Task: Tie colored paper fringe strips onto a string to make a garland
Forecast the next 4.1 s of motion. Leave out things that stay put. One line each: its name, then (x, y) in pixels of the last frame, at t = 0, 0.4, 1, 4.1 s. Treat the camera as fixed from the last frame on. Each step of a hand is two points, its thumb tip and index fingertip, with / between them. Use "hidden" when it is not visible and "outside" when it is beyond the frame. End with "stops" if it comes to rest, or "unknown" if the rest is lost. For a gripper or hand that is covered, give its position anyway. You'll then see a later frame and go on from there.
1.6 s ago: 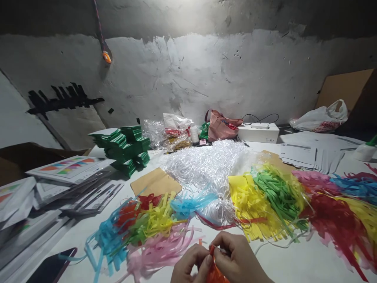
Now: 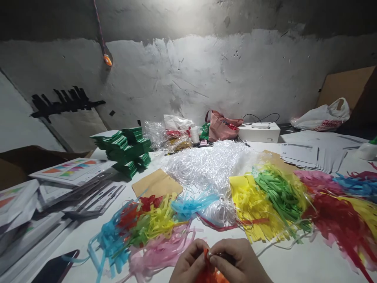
orange paper strip bundle: (210, 272) (215, 273) (216, 268) hidden
right hand: (212, 261)/(207, 266) (216, 265)/(211, 260) (219, 234)/(218, 240) (211, 248)/(211, 261)

